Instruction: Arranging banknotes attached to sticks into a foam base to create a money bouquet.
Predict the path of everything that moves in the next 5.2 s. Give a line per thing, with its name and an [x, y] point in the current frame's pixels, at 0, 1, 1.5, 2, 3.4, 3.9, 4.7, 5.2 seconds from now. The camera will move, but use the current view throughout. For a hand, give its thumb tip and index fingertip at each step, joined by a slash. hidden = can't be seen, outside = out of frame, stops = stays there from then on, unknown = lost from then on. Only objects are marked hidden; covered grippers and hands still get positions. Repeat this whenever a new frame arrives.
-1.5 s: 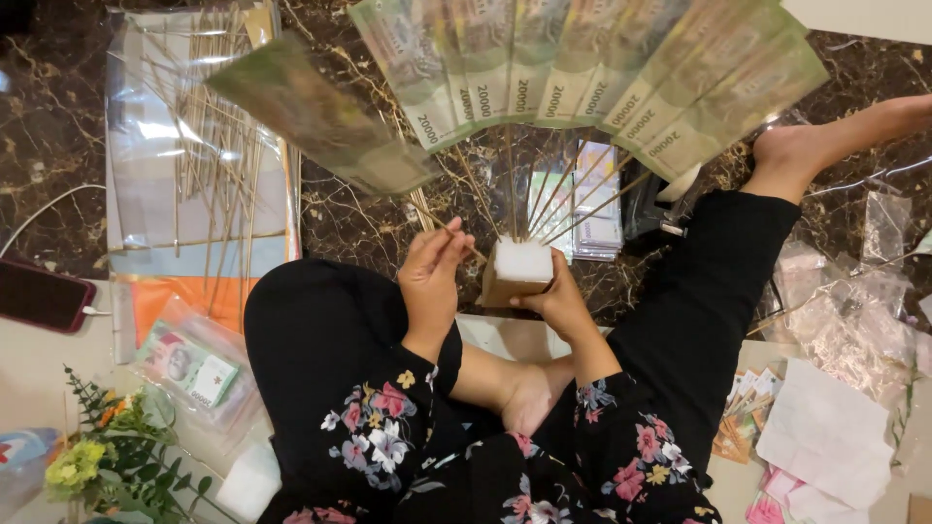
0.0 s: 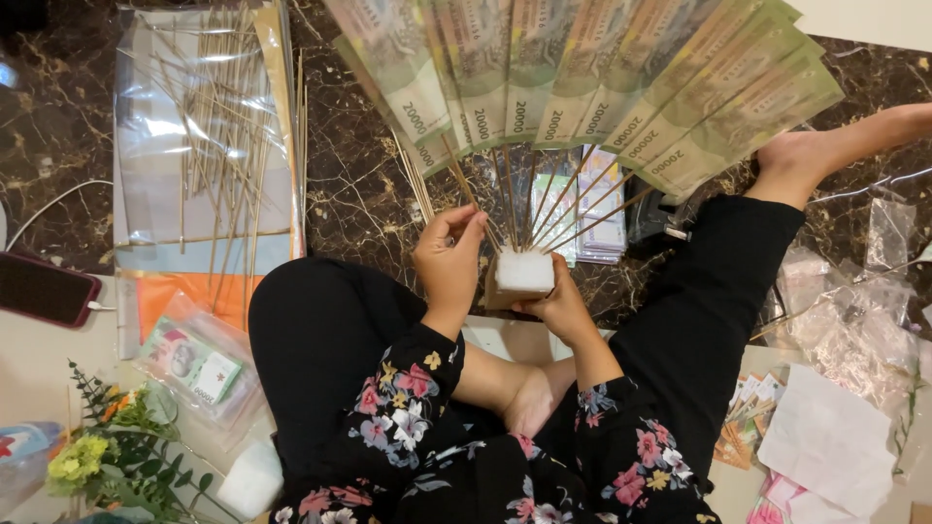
green 20000 banknote on a stick: [396, 84] [395, 92] [388, 88] [378, 103] [387, 108] [382, 110] stops
left hand: [482, 214]/[471, 205] [492, 210]/[480, 203] [498, 210]/[465, 210] [484, 207]/[483, 199] [491, 223]/[491, 216] [492, 225]/[491, 220] [495, 231]/[495, 225] [495, 232]/[495, 227]

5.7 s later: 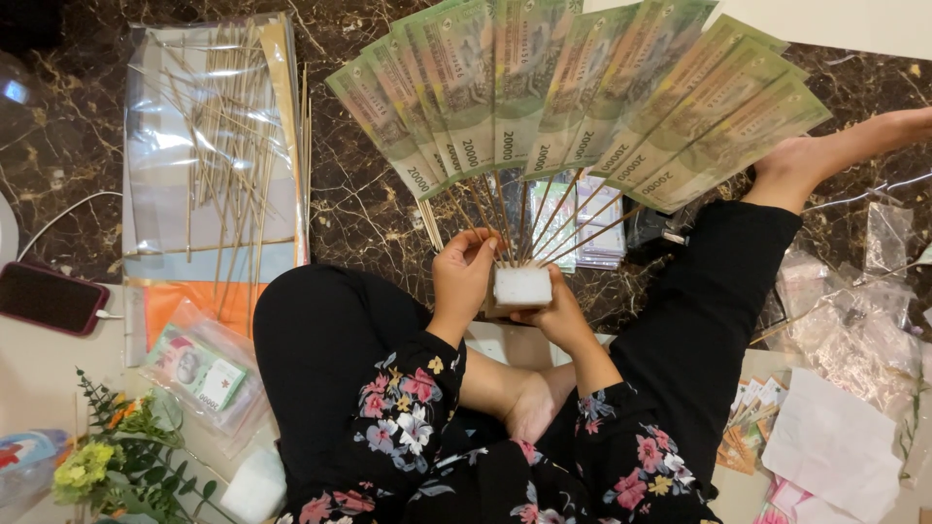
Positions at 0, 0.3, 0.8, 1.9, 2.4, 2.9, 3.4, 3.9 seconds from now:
green 20000 banknote on a stick: [383, 127] [383, 126] [383, 126] [368, 108] [362, 115] [353, 121] stops
green 20000 banknote on a stick: [520, 84] [519, 84] [519, 84] [531, 63] [526, 64] [518, 67] [514, 75] [518, 77]
left hand: [495, 243]/[493, 237] [496, 242]/[495, 237] [494, 242]/[493, 237] [495, 223]/[488, 214] [504, 228]/[496, 220] [517, 242]/[505, 233] [510, 236]/[504, 234] [510, 238]/[503, 235]

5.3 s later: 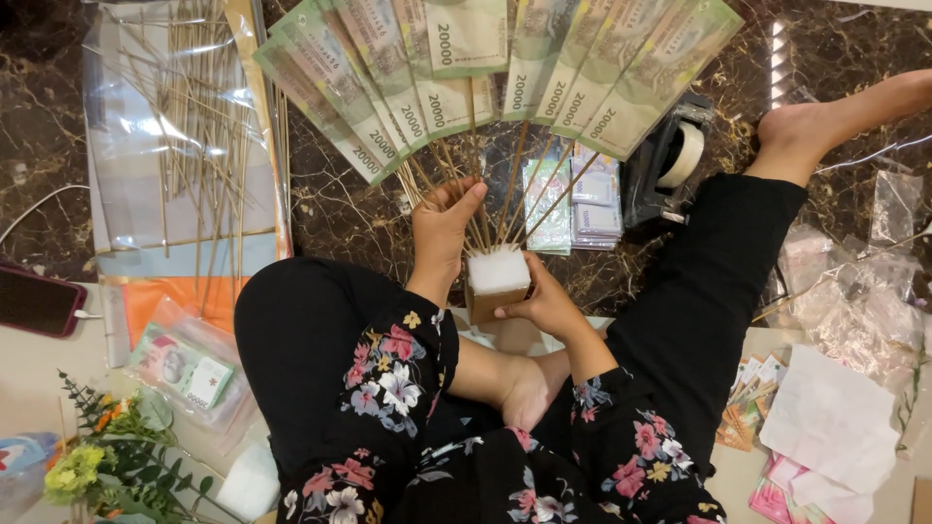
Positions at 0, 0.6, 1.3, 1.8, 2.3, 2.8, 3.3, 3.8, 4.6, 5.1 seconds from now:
white foam block base with cardboard wrap: [498, 284] [499, 283] [499, 282] [499, 281] [499, 281] [496, 280] [495, 282] [495, 281] [516, 307] [516, 307]
green 20000 banknote on a stick: [320, 116] [326, 112] [335, 111] [332, 113] [331, 103] [326, 99] [338, 94] [343, 91] [398, 108] [400, 107]
green 20000 banknote on a stick: [467, 29] [478, 34] [494, 33] [496, 39] [492, 43] [489, 39] [487, 34] [489, 33] [552, 68] [554, 68]
left hand: [482, 186]/[476, 184] [494, 197]/[487, 191] [501, 210]/[491, 206] [504, 216]/[495, 212] [502, 225]/[496, 221] [499, 217]/[494, 215] [506, 226]/[496, 219] [504, 226]/[496, 224] [531, 262]/[526, 253] [532, 261]/[526, 253]
right hand: [494, 316]/[504, 260] [493, 316]/[505, 260] [490, 317]/[503, 261] [490, 313]/[504, 260] [491, 311]/[504, 257] [489, 313]/[501, 258] [488, 314]/[502, 259] [487, 313]/[502, 259] [542, 245]/[547, 245] [542, 243]/[546, 241]

